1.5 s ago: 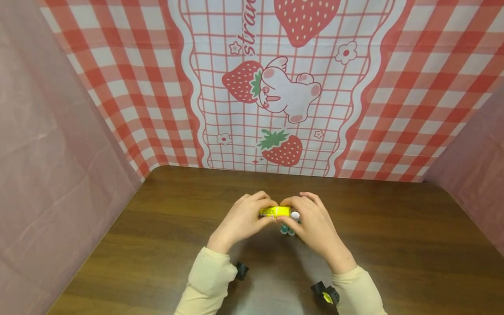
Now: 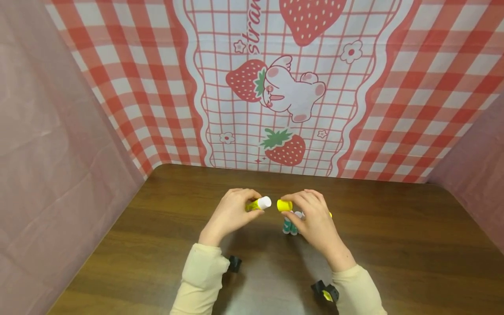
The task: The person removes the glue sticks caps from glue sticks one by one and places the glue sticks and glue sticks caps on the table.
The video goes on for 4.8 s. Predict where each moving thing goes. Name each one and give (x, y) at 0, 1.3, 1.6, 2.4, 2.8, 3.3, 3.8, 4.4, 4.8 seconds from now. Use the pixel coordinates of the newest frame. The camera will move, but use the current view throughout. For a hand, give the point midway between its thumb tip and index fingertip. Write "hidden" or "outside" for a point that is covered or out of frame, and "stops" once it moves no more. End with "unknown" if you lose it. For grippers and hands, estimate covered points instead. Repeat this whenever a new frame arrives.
yellow glue stick: (259, 205) (243, 200) (242, 202) (241, 207) stops
yellow cap: (284, 206) (260, 211) (254, 212) stops
left hand: (267, 206) (250, 196) (249, 198) (247, 202) stops
right hand: (285, 206) (262, 209) (257, 211) stops

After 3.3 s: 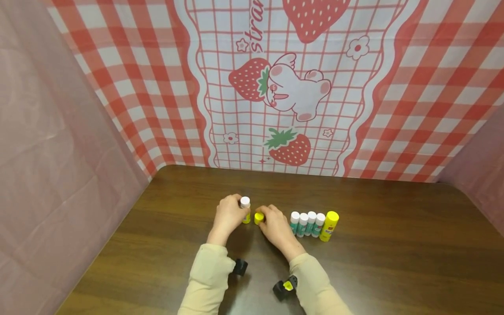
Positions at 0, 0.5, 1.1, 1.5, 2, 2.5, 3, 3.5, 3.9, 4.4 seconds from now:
left hand: (252, 205) (252, 205) (252, 205) (253, 205) (254, 196) (276, 196) (292, 215) (297, 224) (296, 221) (296, 216)
right hand: (262, 216) (262, 216) (262, 214) (262, 213) (270, 205) (285, 206) (293, 213) (295, 215) (295, 214) (296, 210)

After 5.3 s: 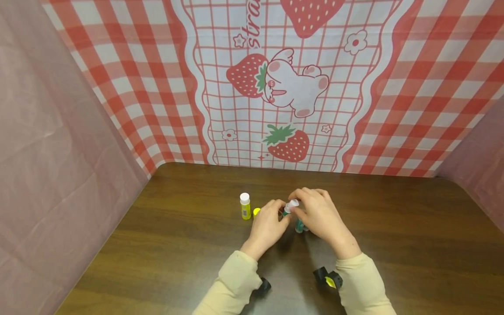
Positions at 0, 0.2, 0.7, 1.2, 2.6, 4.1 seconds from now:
green glue stick: (284, 213) (284, 210) (265, 214) (248, 214) (250, 220) (251, 221)
white cap: (293, 204) (292, 202) (279, 200) (265, 214) (259, 225) hidden
left hand: (293, 210) (291, 210) (273, 214) (256, 212) (257, 221) (293, 212)
right hand: (295, 203) (292, 203) (281, 199) (269, 212) (265, 225) (303, 210)

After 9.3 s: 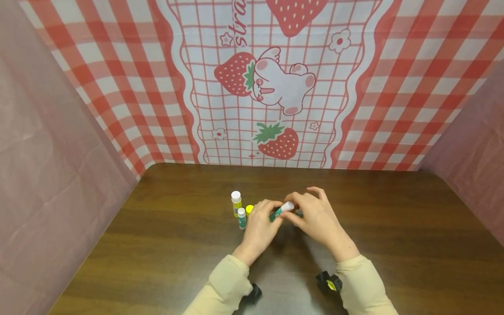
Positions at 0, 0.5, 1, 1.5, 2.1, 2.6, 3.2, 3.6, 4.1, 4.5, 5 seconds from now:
green glue stick: (276, 214) (276, 213) (274, 216) (267, 222) (266, 223) (261, 215) (259, 221) (254, 221) (248, 229) stops
white cap: (287, 207) (287, 208) (286, 211) (278, 219) (278, 220) (280, 215) (271, 228) (266, 229) (264, 230) (260, 235) (257, 235)
left hand: (289, 209) (290, 208) (287, 212) (282, 220) (279, 222) (271, 214) (266, 215) (260, 219) (251, 224) stops
right hand: (289, 209) (288, 210) (286, 214) (281, 222) (282, 223) (282, 217) (273, 229) (267, 230) (266, 231) (264, 234) (261, 234)

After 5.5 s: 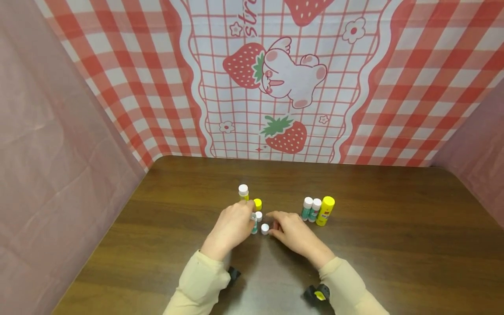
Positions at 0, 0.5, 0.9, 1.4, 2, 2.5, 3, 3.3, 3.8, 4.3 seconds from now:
green glue stick: (306, 212) (306, 212) (306, 212) (301, 213) (298, 210) (298, 209) (297, 209) (297, 209) (290, 215) (277, 229)
white cap: (308, 201) (308, 201) (308, 201) (304, 205) (305, 204) (305, 203) (306, 203) (306, 203) (302, 206) (290, 220)
left hand: (257, 215) (294, 218) (307, 210) (307, 211) (306, 207) (307, 206) (306, 207) (304, 208) (296, 215) (280, 229)
right hand: (272, 222) (300, 204) (308, 203) (306, 205) (307, 205) (307, 206) (308, 204) (308, 205) (304, 206) (292, 221)

